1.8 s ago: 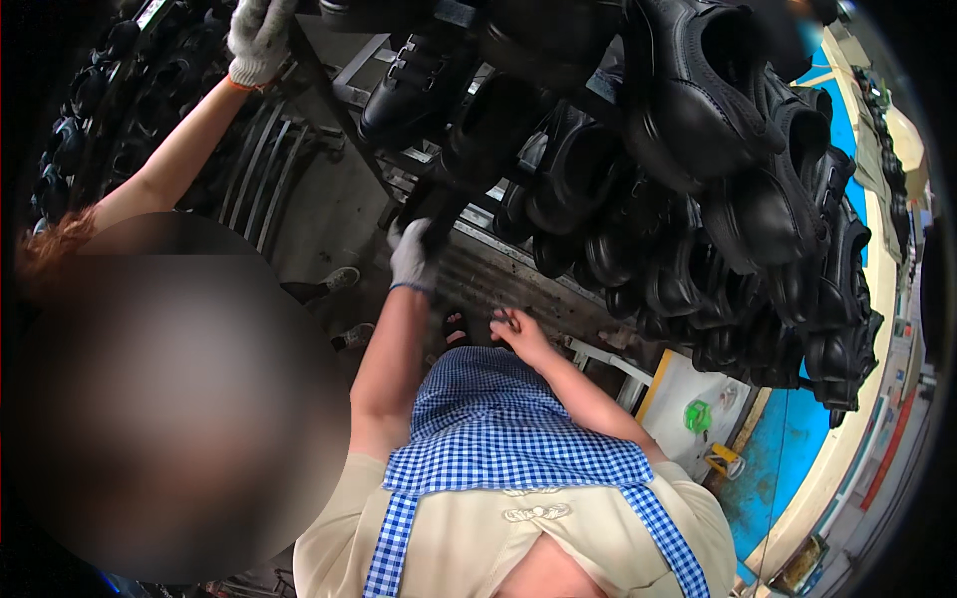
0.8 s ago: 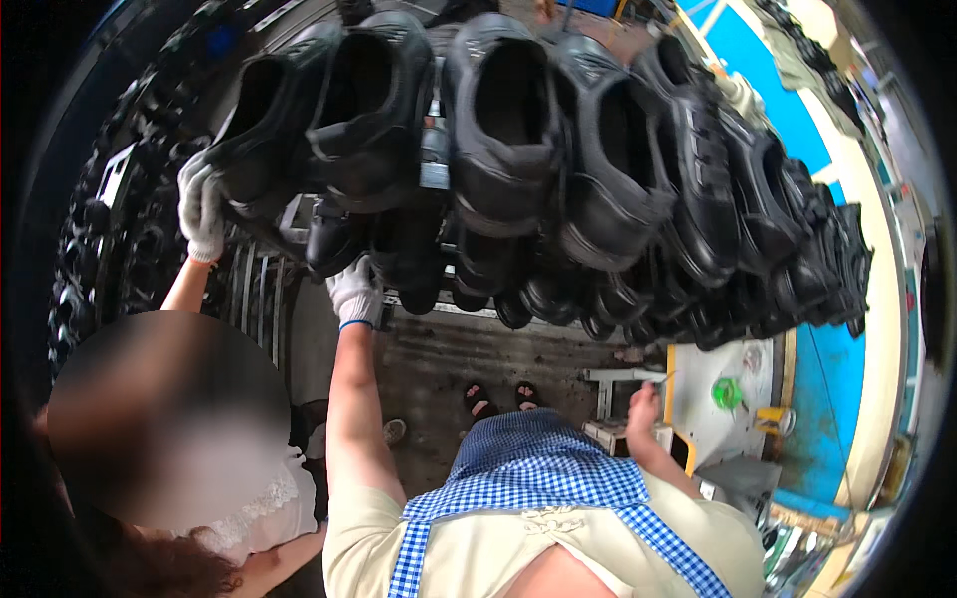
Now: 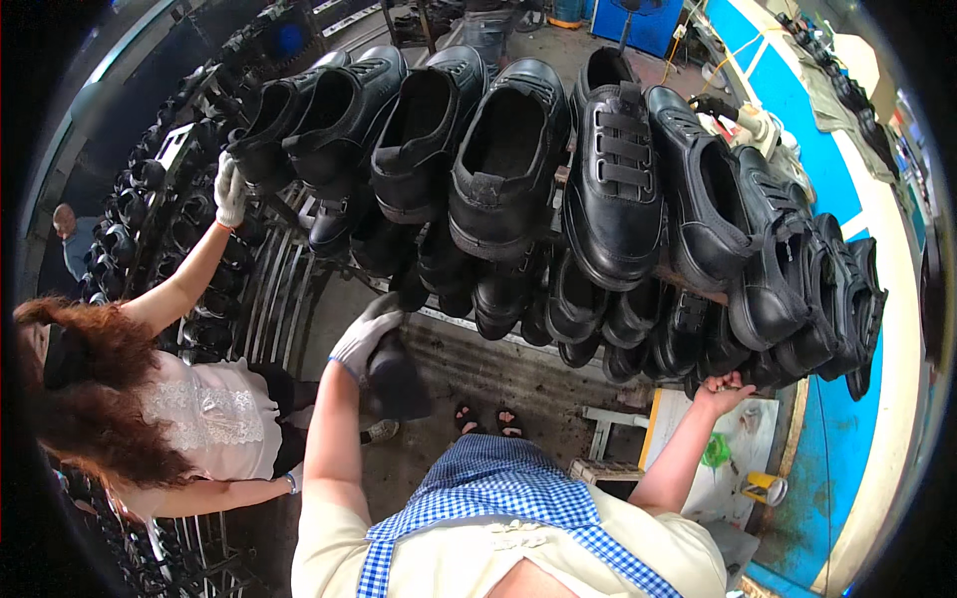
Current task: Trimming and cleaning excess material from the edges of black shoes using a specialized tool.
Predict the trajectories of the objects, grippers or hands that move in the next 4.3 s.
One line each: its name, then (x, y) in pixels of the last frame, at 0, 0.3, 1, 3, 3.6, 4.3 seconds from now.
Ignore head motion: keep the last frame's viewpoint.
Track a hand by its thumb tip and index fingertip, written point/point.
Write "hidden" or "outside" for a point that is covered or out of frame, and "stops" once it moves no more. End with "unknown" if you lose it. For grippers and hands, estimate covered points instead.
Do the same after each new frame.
black strapped shoe: (395, 374) (446, 326) (450, 348) hidden (352, 552) (355, 554)
wheeled metal rack of black shoes: (546, 254) (592, 264) (514, 271) (341, 396) (255, 471) (251, 487)
left hand: (398, 312)/(397, 296) (428, 271)/(434, 263) (425, 292)/(439, 290) (381, 501)/(392, 494) (308, 551)/(309, 541) (328, 535)/(330, 528)
right hand: (755, 389)/(737, 375) (736, 390)/(722, 377) (711, 306)/(705, 289) (564, 413)/(558, 396) (473, 378)/(453, 377) (485, 325)/(468, 340)

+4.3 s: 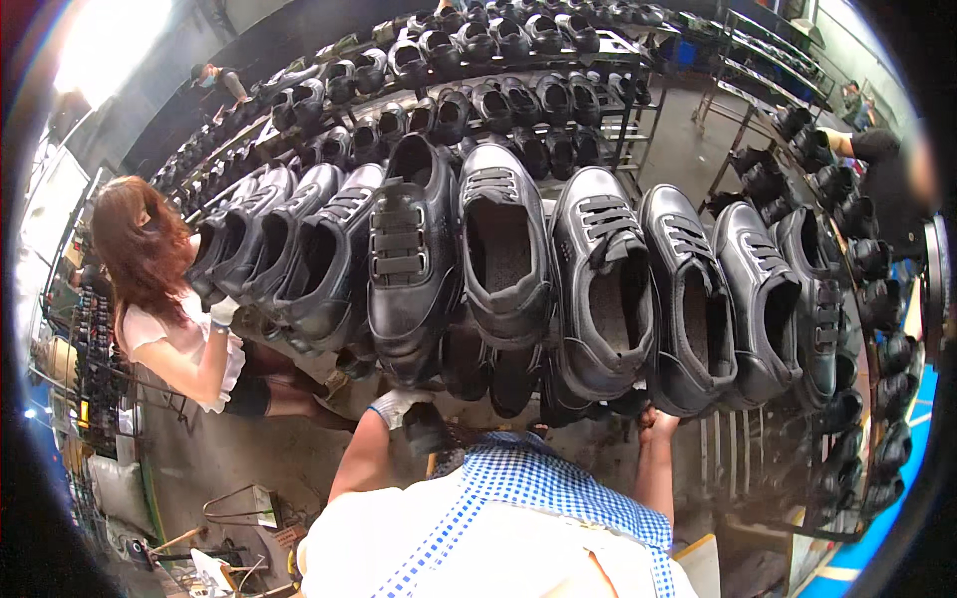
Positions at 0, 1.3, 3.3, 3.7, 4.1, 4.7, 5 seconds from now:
black strapped shoe: (428, 429) (629, 429) (759, 306) (756, 312) (750, 306) stops
wheeled metal rack of black shoes: (471, 321) (637, 220) stops
left hand: (430, 398)/(433, 395) (627, 395)/(622, 377) (758, 332)/(771, 317) (769, 330)/(773, 314) (763, 319)/(766, 304) stops
right hand: (676, 394)/(661, 392) (658, 388)/(644, 387) (779, 365)/(793, 339) (776, 359)/(791, 336) (772, 347)/(784, 325) stops

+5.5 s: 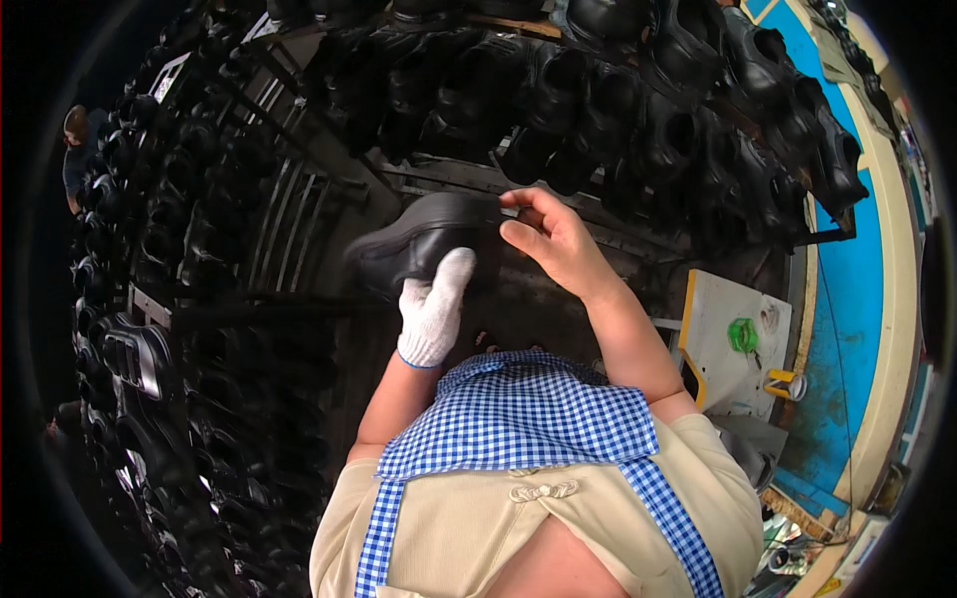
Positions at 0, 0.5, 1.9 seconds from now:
black strapped shoe: (426, 242) (487, 217) (586, 297)
small trimming blade: (516, 214) hidden (661, 284)
left hand: (466, 256)/(471, 228) (433, 257)/(399, 211) (616, 312)/(625, 270)
right hand: (505, 229)/(502, 192) (565, 283)/(517, 267) (651, 295)/(655, 285)

